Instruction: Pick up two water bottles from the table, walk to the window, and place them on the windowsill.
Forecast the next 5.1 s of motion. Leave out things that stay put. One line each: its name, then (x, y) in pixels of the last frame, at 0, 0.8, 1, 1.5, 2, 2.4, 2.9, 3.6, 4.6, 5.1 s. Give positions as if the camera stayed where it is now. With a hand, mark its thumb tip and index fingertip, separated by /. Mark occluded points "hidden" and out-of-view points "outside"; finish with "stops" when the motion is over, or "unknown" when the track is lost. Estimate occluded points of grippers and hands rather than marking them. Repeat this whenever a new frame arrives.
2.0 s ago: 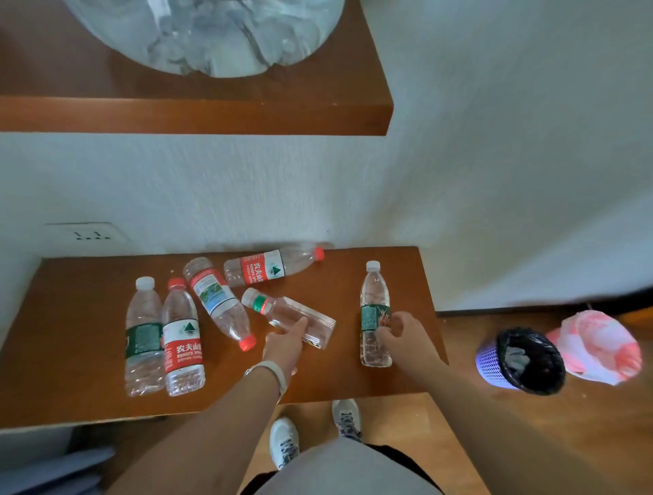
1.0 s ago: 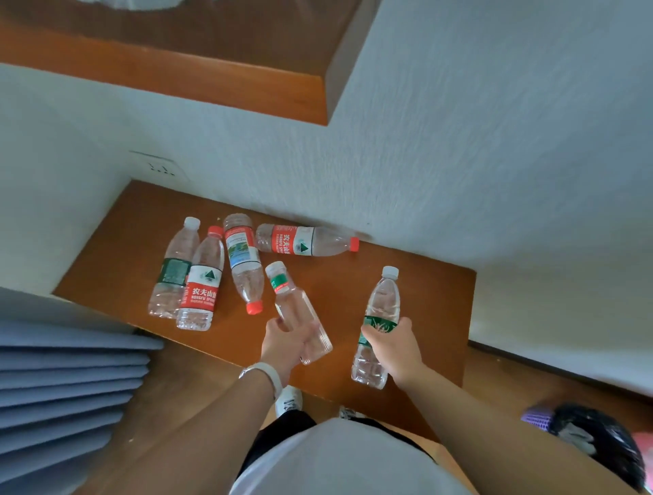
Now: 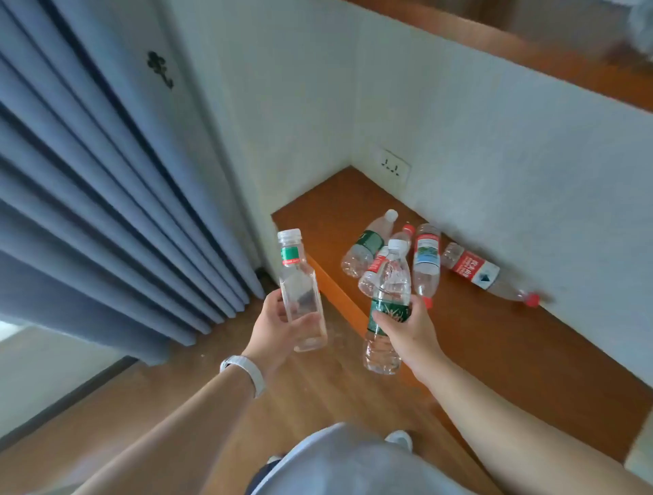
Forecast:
square clear bottle with green neck label: (301, 296) outside outside outside outside outside outside outside outside hidden
green-label water bottle with white cap: (389, 309) (67, 355) (44, 351) outside outside outside outside outside outside outside
left hand: (322, 316)/(298, 294) outside outside outside outside outside outside outside outside outside
right hand: (373, 314)/(391, 300) (53, 375)/(62, 345) (27, 367)/(44, 344) outside outside outside outside outside outside outside

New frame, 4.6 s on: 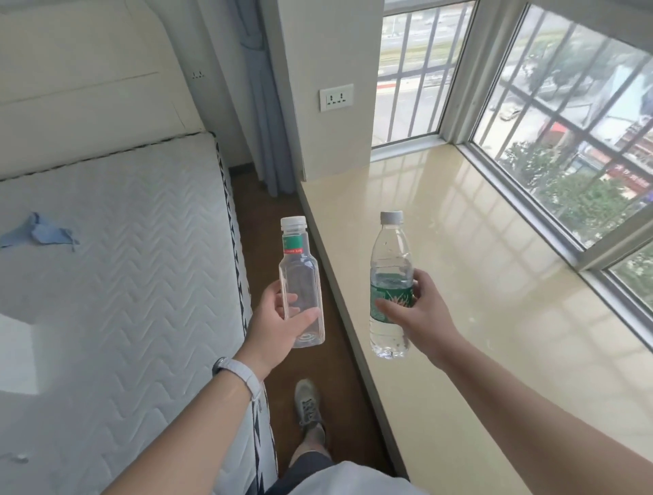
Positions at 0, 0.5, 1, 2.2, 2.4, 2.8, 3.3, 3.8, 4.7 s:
square clear bottle with green neck label: (301, 287) (254, 191) (247, 150) (353, 113) (367, 125) (393, 148) (386, 173) (387, 176) (382, 159)
green-label water bottle with white cap: (391, 287) (330, 194) (315, 159) (397, 131) (408, 142) (414, 168) (405, 181) (400, 190) (401, 178)
left hand: (316, 307)/(295, 284) (263, 204)/(252, 192) (251, 159)/(247, 156) (352, 122)/(352, 114) (366, 136)/(367, 125) (385, 157)/(389, 149) (381, 180)/(386, 170) (381, 179)/(390, 170) (367, 146)/(378, 141)
right hand: (379, 305)/(395, 276) (316, 204)/(334, 185) (302, 167)/(318, 154) (385, 139)/(401, 133) (394, 150)/(411, 146) (400, 175)/(420, 175) (394, 184)/(411, 187) (389, 192)/(407, 197) (396, 165)/(410, 169)

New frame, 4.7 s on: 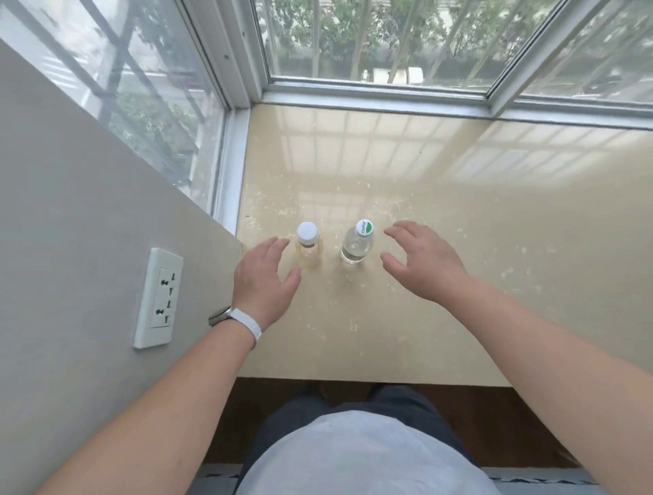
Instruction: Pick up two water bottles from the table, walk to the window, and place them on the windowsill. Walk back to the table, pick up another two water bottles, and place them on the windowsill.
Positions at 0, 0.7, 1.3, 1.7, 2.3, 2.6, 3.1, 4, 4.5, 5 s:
left hand: (295, 270)/(285, 243) (429, 298)/(437, 262) outside outside outside outside outside outside outside outside
right hand: (386, 254)/(387, 230) (513, 322)/(529, 283) outside outside outside outside outside outside outside outside

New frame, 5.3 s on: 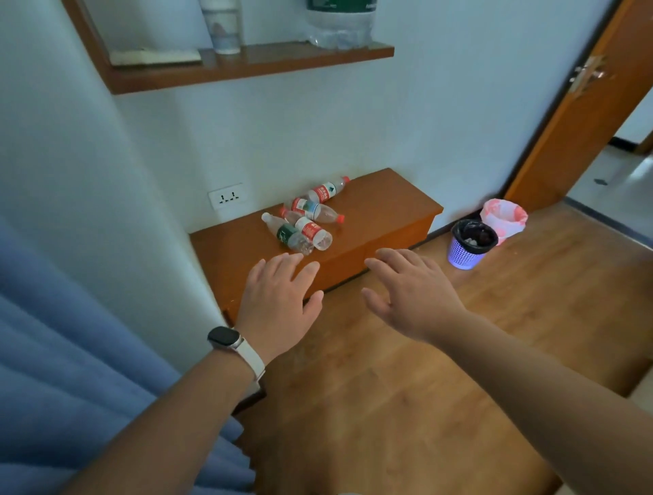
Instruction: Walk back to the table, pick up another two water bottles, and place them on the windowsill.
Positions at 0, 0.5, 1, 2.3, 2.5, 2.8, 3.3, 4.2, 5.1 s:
green-label water bottle with white cap: (288, 235) (288, 235) (288, 235) (288, 235) (288, 235) (286, 236) (286, 234) (259, 217) (316, 353)
red-label water bottle with red cap: (309, 230) (309, 230) (309, 230) (309, 230) (309, 230) (305, 229) (306, 233) (275, 199) (294, 292)
left hand: (318, 294)/(309, 268) (314, 260)/(304, 243) (338, 213)/(326, 200) (289, 227)/(279, 225) (291, 231)/(276, 237) (297, 229)/(285, 240) (298, 231)/(288, 235) (278, 208)/(259, 217) (339, 328)/(322, 348)
right hand: (361, 287)/(364, 258) (349, 254)/(354, 239) (367, 213)/(363, 203) (308, 221)/(309, 216) (308, 225)/(313, 221) (305, 231)/(312, 228) (304, 235)/(312, 235) (285, 200)/(276, 200) (320, 294)/(298, 291)

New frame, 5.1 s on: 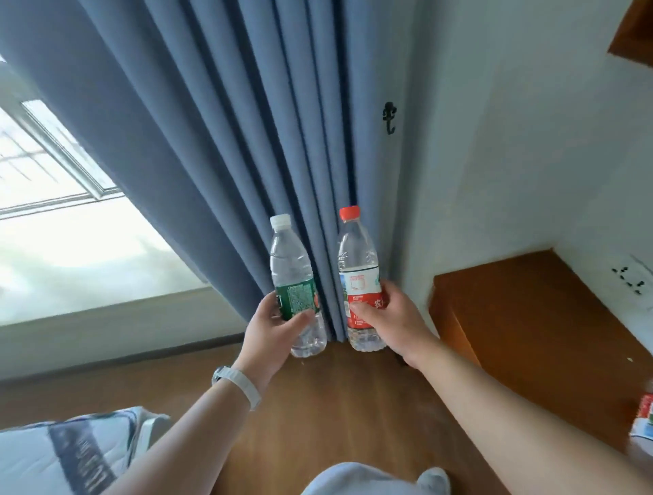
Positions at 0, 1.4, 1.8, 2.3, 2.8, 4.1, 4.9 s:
green-label water bottle with white cap: (296, 288) outside outside outside outside outside outside
red-label water bottle with red cap: (360, 282) (73, 283) (66, 236) (26, 229) outside outside outside
left hand: (310, 315)/(298, 294) (9, 345)/(1, 345) (24, 292)/(13, 296) outside outside outside outside
right hand: (349, 304)/(360, 285) (71, 303)/(77, 288) (71, 254)/(73, 241) (32, 240)/(35, 232) outside outside outside

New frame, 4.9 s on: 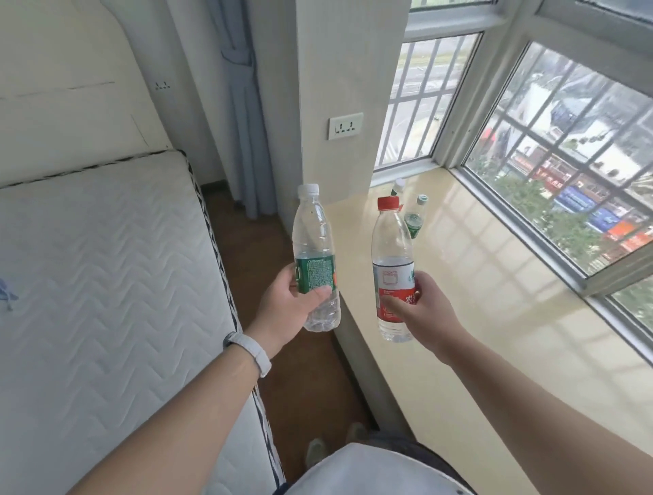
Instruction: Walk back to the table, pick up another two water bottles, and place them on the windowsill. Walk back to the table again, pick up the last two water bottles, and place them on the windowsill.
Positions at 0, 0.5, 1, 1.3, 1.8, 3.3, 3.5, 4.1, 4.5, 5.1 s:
green-label water bottle with white cap: (315, 261) (335, 222) (366, 173) (399, 172) (442, 213) (433, 259) (433, 251) (433, 251) (433, 251) hidden
red-label water bottle with red cap: (393, 272) (396, 236) (409, 208) (436, 214) (466, 267) (449, 300) stops
left hand: (327, 286)/(317, 266) (339, 256)/(327, 242) (365, 211)/(353, 200) (391, 209)/(383, 199) (425, 244)/(426, 236) (410, 275)/(425, 267) (407, 265)/(422, 255) (396, 242)/(415, 239) (426, 268)/(453, 268) (527, 465)/(577, 486)
right hand: (382, 297)/(395, 281) (380, 256)/(393, 245) (394, 223)/(407, 220) (417, 227)/(432, 224) (440, 272)/(461, 277) (438, 301)/(454, 313) (434, 316)/(454, 331) (412, 295)/(436, 309) (431, 307)/(453, 325) outside

